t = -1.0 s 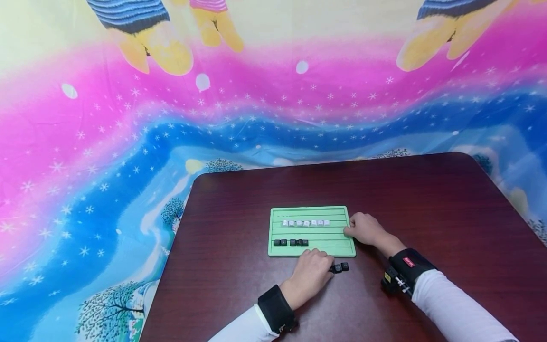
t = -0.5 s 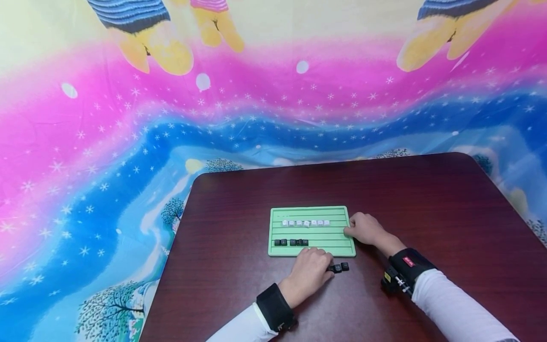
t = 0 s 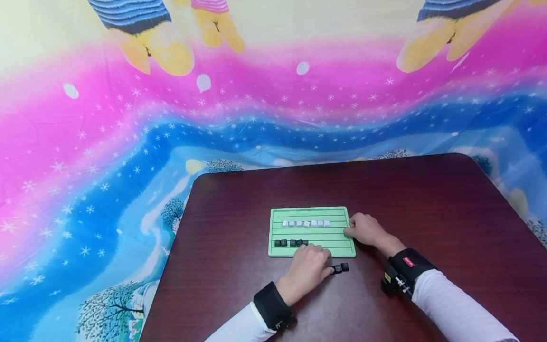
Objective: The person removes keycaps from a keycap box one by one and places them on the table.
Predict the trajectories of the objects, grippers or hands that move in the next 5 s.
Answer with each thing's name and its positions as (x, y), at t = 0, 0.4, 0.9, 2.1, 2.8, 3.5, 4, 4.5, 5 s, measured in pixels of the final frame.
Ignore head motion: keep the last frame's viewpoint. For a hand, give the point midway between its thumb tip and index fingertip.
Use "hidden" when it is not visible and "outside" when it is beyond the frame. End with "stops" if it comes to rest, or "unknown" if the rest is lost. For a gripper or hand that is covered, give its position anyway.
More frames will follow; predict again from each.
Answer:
left hand: (334, 267) (330, 256) (326, 252) (313, 241) (311, 242) stops

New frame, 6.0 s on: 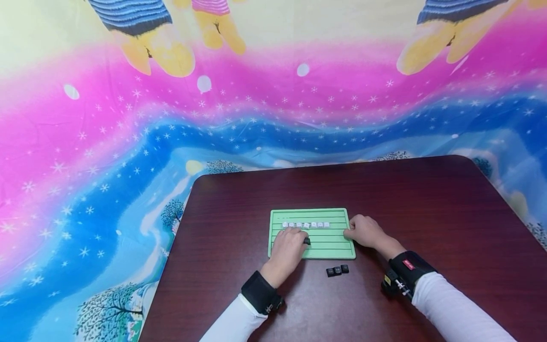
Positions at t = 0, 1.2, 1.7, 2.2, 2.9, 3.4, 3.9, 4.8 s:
black keycap: (307, 241) (306, 246) (308, 250) (313, 257) (319, 263) (322, 268) stops
left hand: (310, 244) (310, 249) (311, 253) (316, 261) (321, 267) (325, 273) stops

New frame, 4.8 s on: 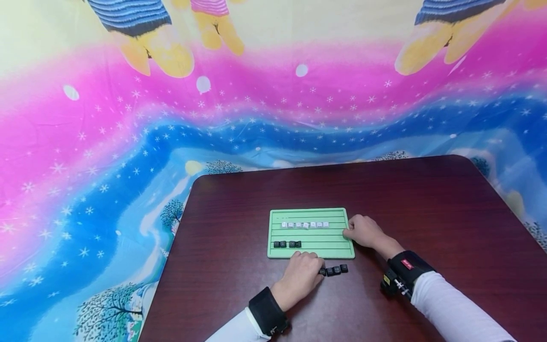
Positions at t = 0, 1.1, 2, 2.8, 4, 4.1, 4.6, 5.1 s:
left hand: (326, 274) (320, 258) (311, 248) (305, 244) (303, 246) (303, 246) (304, 245) (307, 244)

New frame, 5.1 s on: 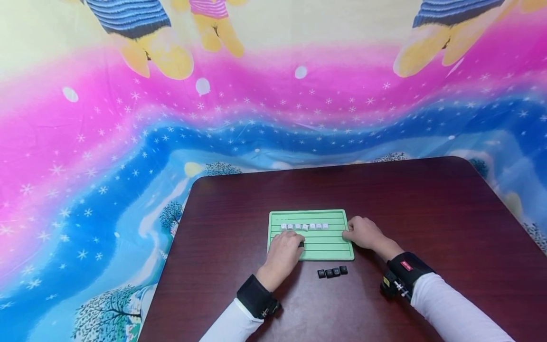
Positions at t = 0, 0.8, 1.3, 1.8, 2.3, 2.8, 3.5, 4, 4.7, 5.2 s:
black keycap: (302, 244) (302, 247) (302, 250) (304, 252) (303, 256) (306, 260) (313, 270) stops
left hand: (307, 246) (308, 248) (308, 251) (310, 254) (309, 257) (311, 263) (318, 274) stops

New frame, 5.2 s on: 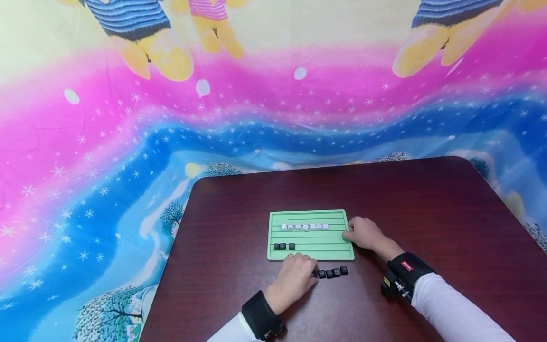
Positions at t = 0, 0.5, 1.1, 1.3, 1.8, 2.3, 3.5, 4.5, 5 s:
left hand: (320, 277) (319, 271) (314, 262) (313, 259) (310, 255) (308, 253) (299, 246) stops

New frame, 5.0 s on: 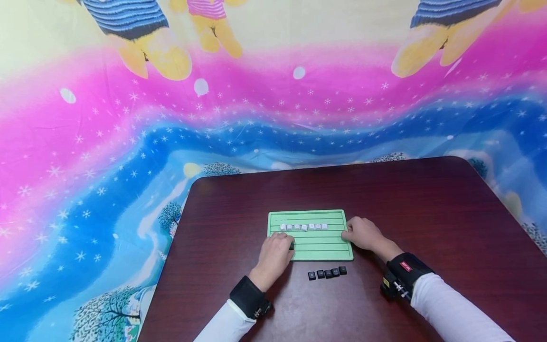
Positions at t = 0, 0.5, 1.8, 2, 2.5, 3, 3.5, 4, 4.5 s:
black keycap: (291, 247) (292, 245) (293, 245) (293, 245) (295, 248) (295, 249) (295, 254) (299, 262) (302, 268)
left hand: (297, 247) (296, 246) (298, 246) (298, 247) (300, 249) (300, 252) (300, 257) (304, 265) (307, 272)

